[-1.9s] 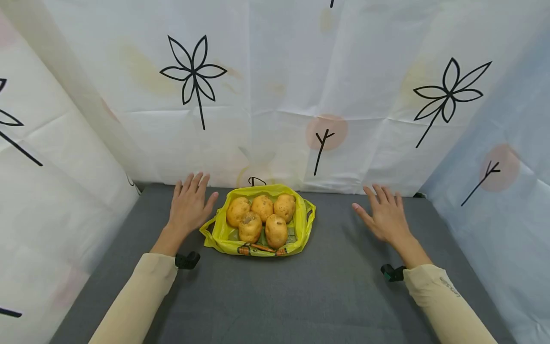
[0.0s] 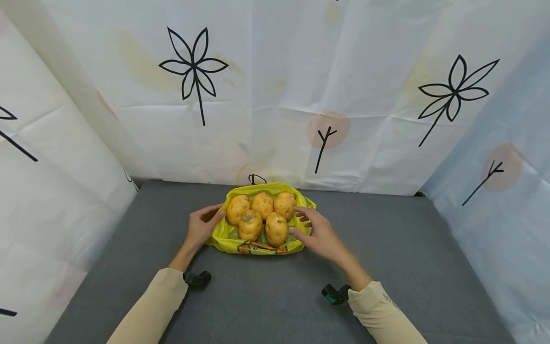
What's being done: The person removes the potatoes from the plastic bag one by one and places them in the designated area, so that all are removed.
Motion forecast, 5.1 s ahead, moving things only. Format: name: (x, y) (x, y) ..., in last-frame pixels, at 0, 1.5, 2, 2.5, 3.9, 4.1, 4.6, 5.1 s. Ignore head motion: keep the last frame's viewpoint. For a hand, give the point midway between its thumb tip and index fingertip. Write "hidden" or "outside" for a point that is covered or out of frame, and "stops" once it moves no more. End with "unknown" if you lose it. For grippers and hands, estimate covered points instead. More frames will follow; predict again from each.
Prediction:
yellow potato: (277, 229) (279, 226) (296, 211) (322, 197) (328, 205) stops
right hand: (290, 220) (273, 226) (292, 208) (322, 191) (327, 196) (328, 192) (307, 193) (283, 199)

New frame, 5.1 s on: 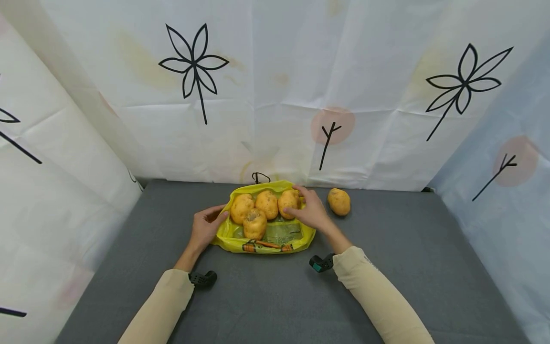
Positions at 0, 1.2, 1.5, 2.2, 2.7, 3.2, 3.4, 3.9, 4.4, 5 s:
yellow potato: (289, 204) (323, 190) (349, 189) (362, 200) stops
right hand: (287, 198) (321, 187) (349, 186) (364, 193) (362, 196) (360, 196) (361, 195) (358, 185) (323, 191) (272, 212)

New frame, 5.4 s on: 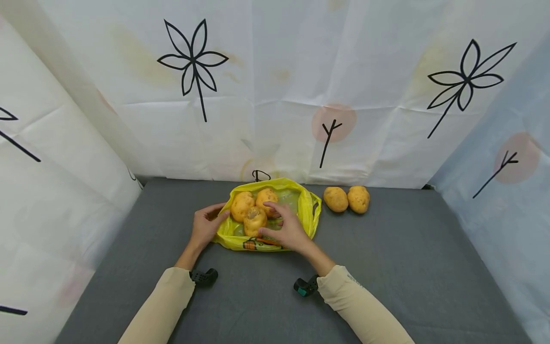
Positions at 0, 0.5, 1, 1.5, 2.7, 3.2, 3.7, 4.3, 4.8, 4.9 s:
yellow potato: (255, 222) (255, 221) (255, 222) (260, 218) (332, 204) (365, 199) (383, 196) (382, 201) stops
right hand: (259, 218) (253, 220) (250, 219) (255, 214) (331, 197) (364, 190) (381, 186) (380, 192) stops

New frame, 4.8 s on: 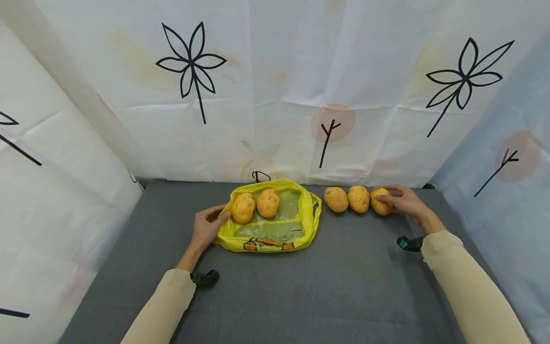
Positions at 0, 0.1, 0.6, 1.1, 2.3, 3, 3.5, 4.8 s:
yellow potato: (268, 203) (268, 203) (268, 203) (268, 203) (268, 203) (268, 203) (268, 203) (314, 214)
right hand: (381, 191) (382, 191) (382, 187) (358, 185) (281, 196) (266, 197) (264, 199) (310, 211)

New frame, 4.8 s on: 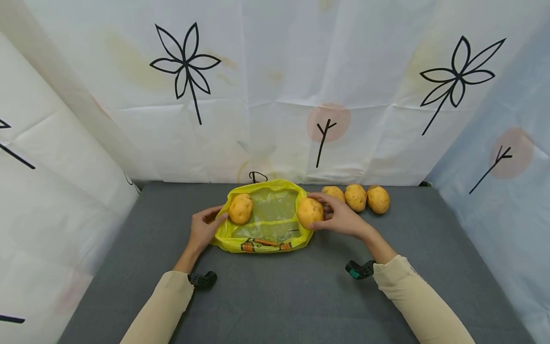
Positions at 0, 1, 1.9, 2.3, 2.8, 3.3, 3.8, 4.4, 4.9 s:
yellow potato: (310, 213) (351, 222) stops
right hand: (307, 210) (348, 219) (348, 220) (351, 218) (350, 212) (331, 205) (294, 202) (263, 201) (246, 199)

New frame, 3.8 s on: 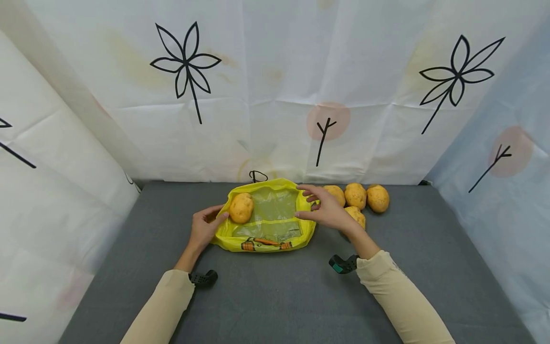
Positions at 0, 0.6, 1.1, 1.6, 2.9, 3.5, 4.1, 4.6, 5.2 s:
yellow potato: (242, 208) (242, 208) (242, 208) (241, 208) (248, 204) (274, 206) (309, 201) (342, 201) (372, 209)
right hand: (295, 201) (264, 200) (246, 198) (238, 201) (243, 203) (270, 204) (307, 199) (341, 199) (372, 206)

